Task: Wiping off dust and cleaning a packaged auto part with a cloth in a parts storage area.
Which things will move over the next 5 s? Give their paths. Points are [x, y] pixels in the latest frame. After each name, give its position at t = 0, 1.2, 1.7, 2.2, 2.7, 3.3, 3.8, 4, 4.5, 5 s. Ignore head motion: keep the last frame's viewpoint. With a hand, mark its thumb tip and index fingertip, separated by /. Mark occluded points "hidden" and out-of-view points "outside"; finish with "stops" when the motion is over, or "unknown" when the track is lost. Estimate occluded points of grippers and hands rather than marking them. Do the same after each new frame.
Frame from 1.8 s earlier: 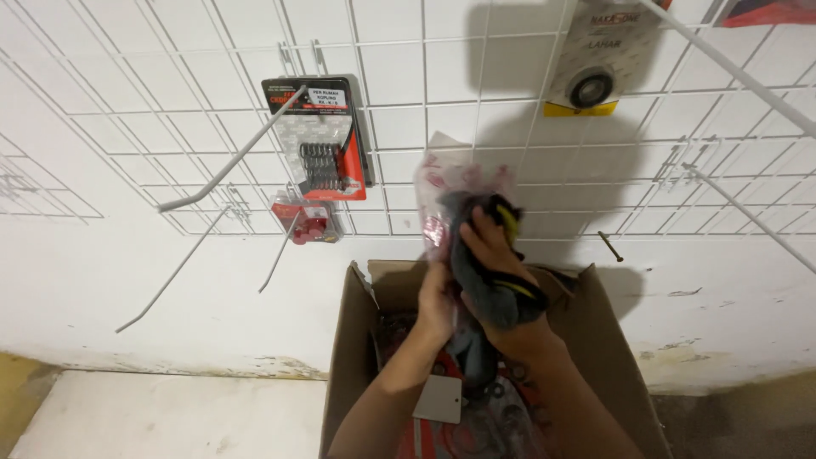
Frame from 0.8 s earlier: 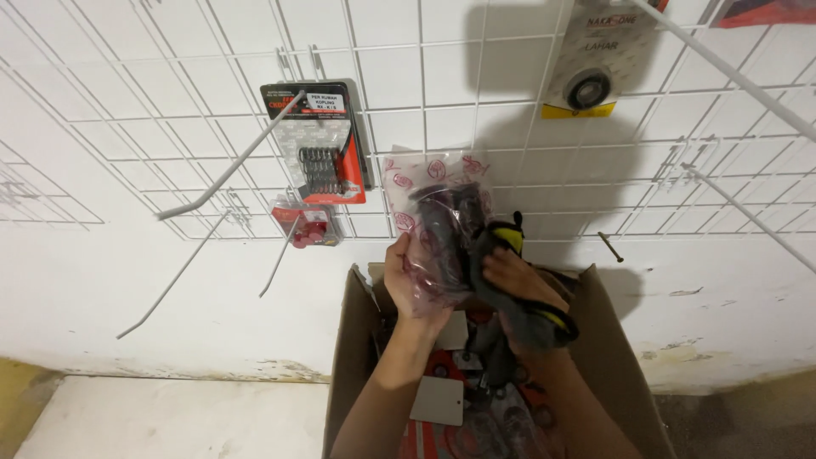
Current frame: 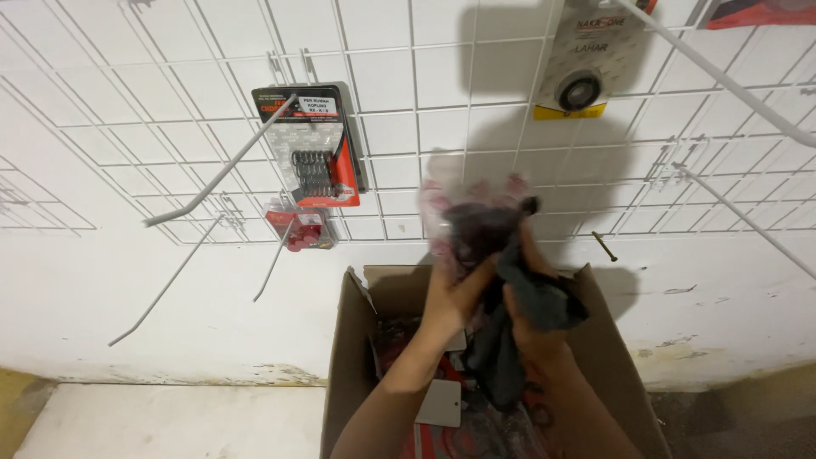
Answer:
clear plastic bag of black handlebar grips: [474, 229] [468, 247] [477, 245] [480, 268] [494, 304] [482, 296] [467, 295] [452, 310] [466, 304] [471, 291]
gray and yellow cloth: [523, 306] [507, 294] [532, 298] [556, 329] [572, 338] [572, 320] [525, 305] [499, 321] [514, 311] [518, 317]
left hand: [502, 260]/[493, 227] [496, 279]/[491, 251] [491, 271]/[487, 244] [485, 288]/[484, 252] [477, 274]/[498, 258] [458, 255]/[471, 274] [451, 250]/[484, 273] [459, 258]/[477, 273] [457, 249]/[479, 278] [451, 240]/[473, 270]
right hand: [500, 286]/[517, 239] [484, 274]/[487, 256] [509, 310]/[513, 248] [532, 268]/[537, 271] [549, 276]/[550, 273] [590, 284]/[613, 273] [505, 291]/[508, 259] [486, 317]/[470, 293] [499, 307]/[490, 274] [497, 295]/[480, 279]

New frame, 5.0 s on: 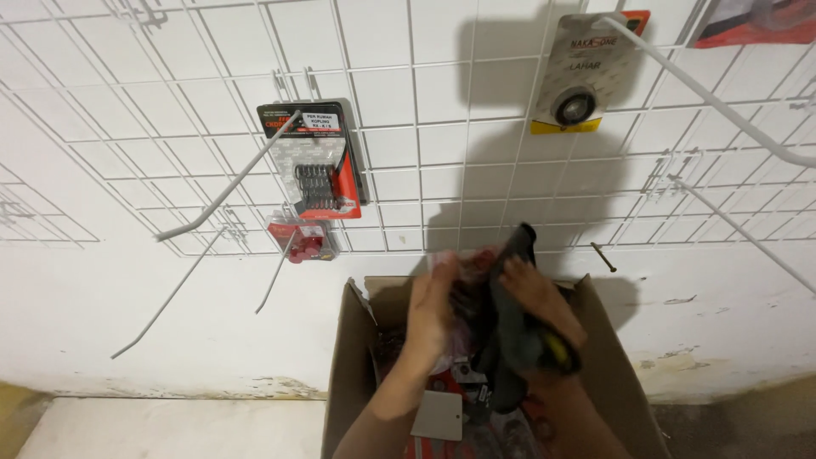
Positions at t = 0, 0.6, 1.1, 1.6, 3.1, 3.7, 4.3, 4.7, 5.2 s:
clear plastic bag of black handlebar grips: [469, 300] [462, 307] [466, 307] [464, 300] [428, 243] [442, 255] [437, 247] [429, 273] [409, 266]
gray and yellow cloth: [516, 325] [510, 330] [509, 329] [556, 318] [464, 313] [480, 306] [475, 318] [537, 314] [486, 332]
left hand: [449, 249]/[471, 278] [448, 252]/[467, 255] [453, 257]/[487, 252] [411, 237]/[425, 249] [406, 248]/[414, 225] [419, 253]/[433, 225] [435, 270]/[426, 227] [384, 240]/[388, 214] [377, 252]/[377, 219]
right hand: [495, 304]/[478, 288] [499, 329]/[490, 297] [495, 310]/[492, 284] [553, 260]/[557, 263] [451, 336]/[433, 292] [460, 310]/[440, 266] [444, 328]/[441, 295] [548, 286]/[525, 271] [468, 339]/[448, 302]

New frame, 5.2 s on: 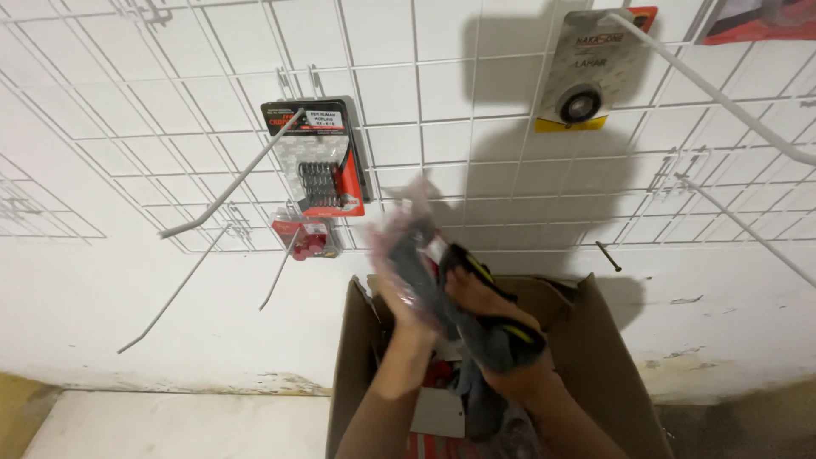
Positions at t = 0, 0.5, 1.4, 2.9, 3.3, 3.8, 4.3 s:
clear plastic bag of black handlebar grips: [414, 265] [437, 272] [439, 235] [412, 218] [447, 219] [472, 229] [511, 227]
gray and yellow cloth: [491, 331] [499, 357] [471, 340] [550, 298] [528, 335] [503, 329] [502, 272]
left hand: [383, 250]/[382, 218] [395, 242]/[418, 229] [438, 238]/[442, 239] [458, 247]/[420, 215] [483, 263]/[441, 218] [500, 270]/[467, 226] [497, 310]/[496, 283]
right hand: [472, 339]/[453, 302] [483, 297]/[497, 290] [451, 309]/[461, 276] [589, 267]/[573, 262] [538, 350]/[537, 290] [495, 325]/[516, 301] [497, 311]/[504, 262]

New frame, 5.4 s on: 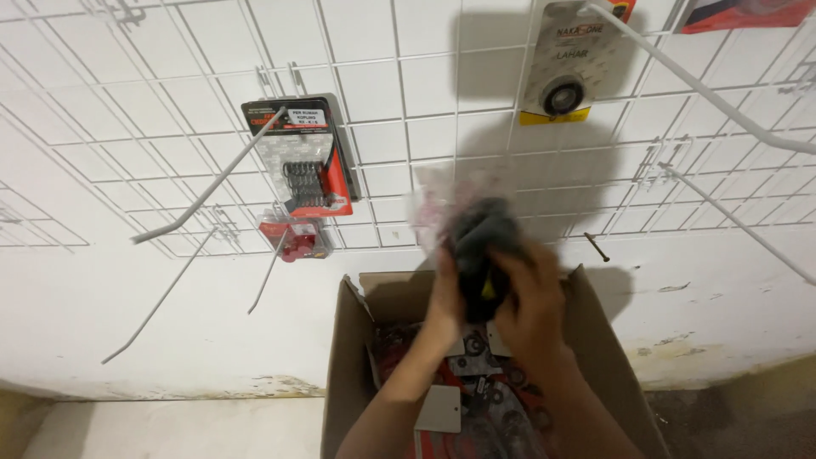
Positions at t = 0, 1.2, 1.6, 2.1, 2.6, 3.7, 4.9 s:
clear plastic bag of black handlebar grips: [456, 214] [500, 244] [501, 251] [504, 244] [485, 257] [513, 242] [511, 244]
gray and yellow cloth: [485, 252] [521, 262] [521, 265] [492, 287] [510, 269] [495, 281] [499, 278]
left hand: [442, 245]/[443, 220] [499, 273]/[511, 247] [512, 301]/[502, 265] [503, 295]/[503, 280] [495, 292]/[496, 278] [501, 295]/[496, 287] [495, 294]/[498, 268]
right hand: [512, 295]/[488, 254] [542, 278]/[515, 244] [525, 295]/[502, 260] [492, 328]/[458, 299] [516, 307]/[487, 275] [481, 312]/[469, 292] [499, 310]/[468, 290]

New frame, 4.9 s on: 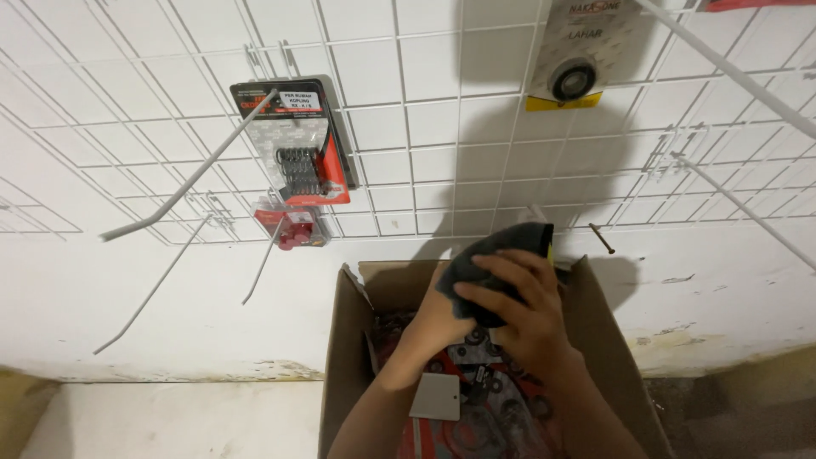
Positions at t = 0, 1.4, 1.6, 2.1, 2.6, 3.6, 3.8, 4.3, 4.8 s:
clear plastic bag of black handlebar grips: [510, 232] [420, 225] [427, 224] [414, 224] [431, 215] [466, 229] [474, 245] [480, 246] [475, 257]
gray and yellow cloth: [497, 268] [491, 278] [479, 291] [461, 294] [499, 279] [499, 261] [506, 270] [497, 269] [514, 272]
left hand: [493, 284]/[496, 257] [359, 222]/[400, 209] [417, 227]/[431, 229] [435, 233]/[410, 221] [487, 250]/[456, 218] [488, 275]/[483, 243] [487, 276]/[482, 254] [467, 285]/[471, 266] [480, 282]/[476, 249]
right hand: [497, 300]/[466, 280] [498, 301]/[476, 293] [487, 347]/[467, 305] [463, 336]/[451, 317] [515, 291]/[492, 272] [521, 276]/[490, 247] [522, 276]/[495, 247] [502, 297]/[465, 267] [539, 276]/[518, 232]

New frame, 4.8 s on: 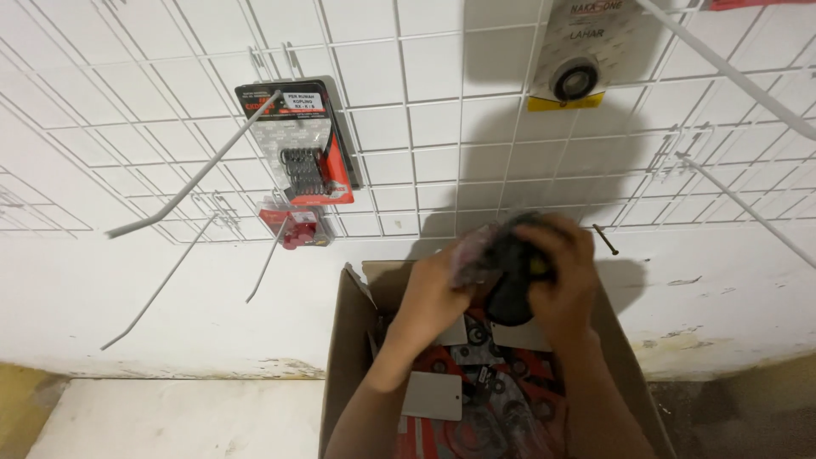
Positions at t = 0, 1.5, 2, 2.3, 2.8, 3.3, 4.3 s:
clear plastic bag of black handlebar grips: [477, 255] [440, 233] [427, 238] [443, 228] [432, 219] [421, 229] [447, 259]
gray and yellow cloth: [516, 270] [466, 317] [484, 322] [491, 276] [471, 281] [486, 306] [491, 288]
left hand: [482, 281]/[479, 248] [415, 219]/[409, 203] [393, 216]/[381, 194] [471, 239]/[413, 209] [432, 236]/[421, 211] [404, 225]/[400, 205] [430, 246]/[436, 227]
right hand: [541, 275]/[520, 230] [473, 314]/[450, 288] [488, 309]/[466, 278] [494, 273]/[519, 220] [501, 299]/[459, 254] [507, 314]/[456, 280] [488, 274]/[492, 231]

